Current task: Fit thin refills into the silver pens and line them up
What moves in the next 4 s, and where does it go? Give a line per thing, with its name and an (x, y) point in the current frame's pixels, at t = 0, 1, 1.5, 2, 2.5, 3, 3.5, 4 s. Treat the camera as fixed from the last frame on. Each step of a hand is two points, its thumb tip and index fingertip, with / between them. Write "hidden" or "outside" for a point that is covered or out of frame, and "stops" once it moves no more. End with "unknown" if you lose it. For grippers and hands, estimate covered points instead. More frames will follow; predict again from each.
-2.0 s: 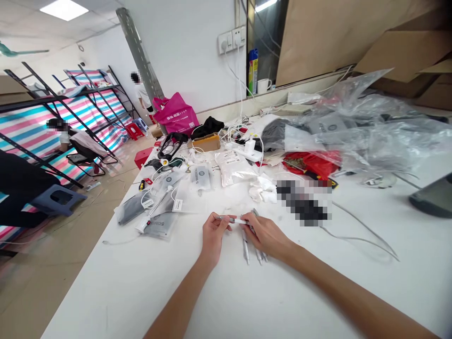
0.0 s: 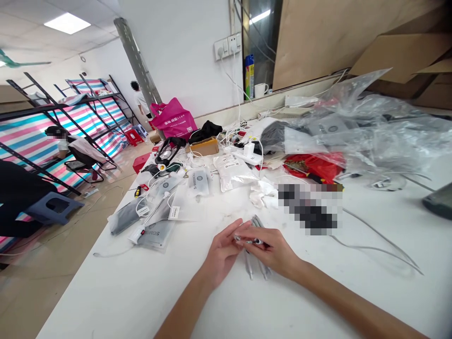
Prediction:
silver-white pen barrel: (253, 242) (255, 244) (257, 248) (254, 244) (256, 245) (256, 250) (258, 252) (258, 255)
right hand: (243, 241)/(235, 236) (245, 243)/(239, 240) (245, 245)/(240, 243) (243, 245)/(239, 241) (246, 243)/(240, 238) (244, 248)/(238, 244) (243, 250)/(237, 245) (244, 253)/(236, 248)

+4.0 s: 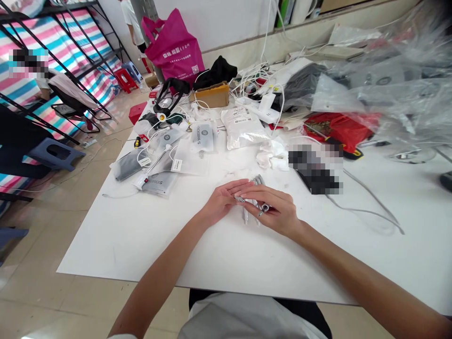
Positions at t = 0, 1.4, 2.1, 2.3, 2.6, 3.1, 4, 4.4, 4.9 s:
silver-white pen barrel: (260, 205) (259, 194) (261, 206) (260, 208) (259, 208) (260, 207) (261, 185) (256, 187) (257, 188)
grey pen grip section: (240, 199) (243, 191) (244, 200) (243, 200) (243, 202) (243, 201) (224, 175) (226, 184) (226, 184)
left hand: (243, 203)/(250, 181) (245, 195)/(244, 176) (246, 200)/(249, 180) (245, 199)/(249, 181) (246, 199)/(251, 181) (246, 198)/(251, 181) (227, 179)/(231, 175) (238, 184)/(236, 184) (238, 185)/(236, 184)
right hand: (245, 203)/(239, 198) (242, 197)/(240, 185) (247, 201)/(242, 197) (246, 202)/(240, 199) (246, 203)/(239, 201) (245, 203)/(240, 200) (253, 182)/(247, 180) stops

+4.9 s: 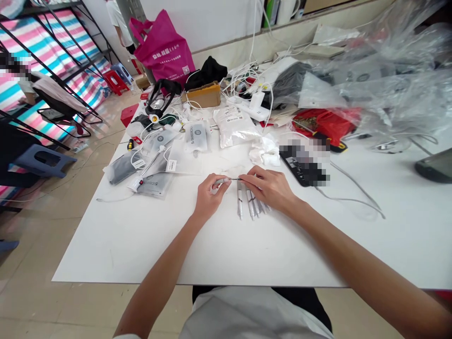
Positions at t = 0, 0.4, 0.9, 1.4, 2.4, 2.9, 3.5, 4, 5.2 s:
silver-white pen barrel: (250, 184) (248, 182) (246, 183) (242, 183) (270, 161) (266, 159) (238, 183) (246, 178) (260, 170)
grey pen grip section: (220, 182) (223, 181) hidden hidden (215, 189) (218, 193) (222, 198) (223, 199) (201, 185)
thin dark pen refill: (235, 179) (235, 179) (237, 184) hidden hidden hidden (220, 185) (221, 186) (195, 175)
left hand: (232, 182)/(230, 181) (232, 183)/(232, 179) (231, 189)/(238, 185) (234, 190)/(238, 184) (218, 172)/(224, 172) (225, 175)/(229, 175) (236, 183)/(237, 179) (237, 183)/(242, 184) (209, 169)/(209, 168)
right hand: (245, 182)/(241, 178) (246, 181)/(242, 179) (249, 184)/(243, 185) (246, 185)/(240, 183) (271, 163)/(274, 162) (264, 164)/(262, 161) (246, 187)/(231, 175) (243, 185)/(245, 174) (259, 164)/(262, 160)

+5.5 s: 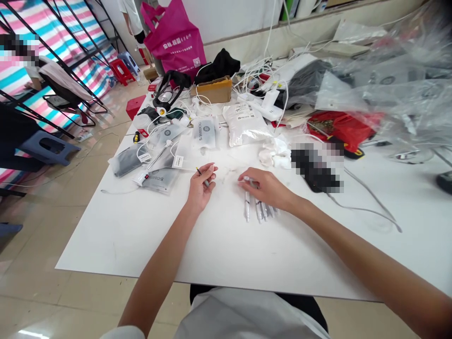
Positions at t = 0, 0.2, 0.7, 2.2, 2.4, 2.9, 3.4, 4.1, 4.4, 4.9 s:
silver-white pen barrel: (251, 183) (228, 180) (277, 176) (257, 189) (263, 190) (277, 172) (260, 188) (256, 197) stops
grey pen grip section: (206, 183) (202, 181) (210, 185) (227, 190) (227, 191) (220, 190) (231, 196) stops
thin dark pen refill: (199, 172) (194, 171) (204, 175) (237, 186) (230, 184) (214, 179) (224, 182) stops
left hand: (215, 168)/(213, 165) (210, 167)/(207, 162) (220, 170)/(220, 167) (246, 188)/(248, 184) (247, 188)/(247, 187) (224, 168)/(229, 177) (233, 172)/(236, 185) (235, 172)/(238, 187) stops
right hand: (240, 182)/(240, 182) (224, 184)/(222, 183) (263, 174)/(262, 169) (251, 187)/(245, 191) (248, 187)/(250, 193) (274, 165)/(260, 170) (250, 192)/(246, 182) (250, 200)/(244, 190) stops

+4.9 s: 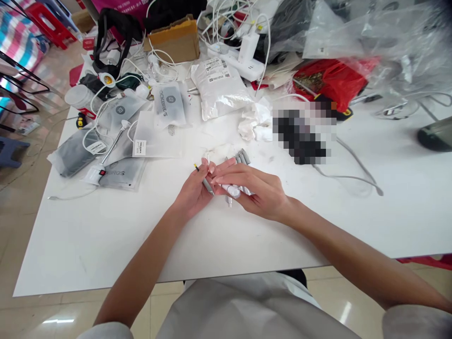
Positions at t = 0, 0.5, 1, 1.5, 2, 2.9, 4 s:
silver-white pen barrel: (231, 190) (233, 155) (230, 183) (231, 191) (231, 189) (222, 171) (234, 159)
grey pen grip section: (208, 186) (201, 183) (206, 187) (210, 188) (211, 187) (202, 187) (201, 179)
thin dark pen refill: (198, 170) (189, 168) (195, 171) (200, 171) (202, 170) (191, 170) (200, 170)
left hand: (210, 157)/(214, 175) (198, 152)/(203, 168) (206, 157)/(213, 171) (210, 158)/(219, 173) (211, 158)/(219, 174) (202, 157)/(208, 172) (224, 170)/(227, 174)
right hand: (227, 192)/(214, 186) (227, 169)/(225, 160) (221, 184)/(213, 181) (222, 188)/(219, 192) (222, 187)/(219, 189) (225, 172)/(222, 171) (226, 158)/(227, 160)

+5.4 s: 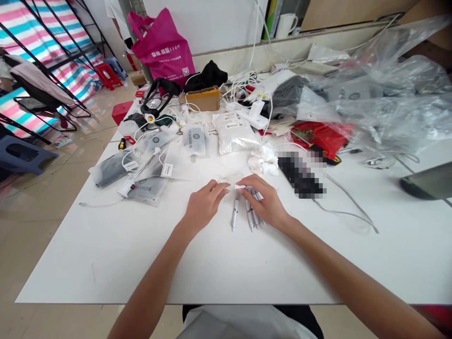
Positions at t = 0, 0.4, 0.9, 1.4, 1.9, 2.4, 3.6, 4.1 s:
silver-white pen barrel: (241, 187) (236, 193) (236, 193) (238, 192) (235, 194) (238, 188) (288, 162) (318, 164)
grey pen grip section: hidden hidden hidden hidden hidden (218, 189) (276, 169) (292, 182)
right hand: (242, 190)/(237, 186) (238, 195)/(231, 192) (239, 197)/(231, 193) (239, 198)/(233, 194) (240, 197)/(233, 194) (244, 191)/(238, 188) (303, 146)/(299, 158) (337, 144)/(325, 169)

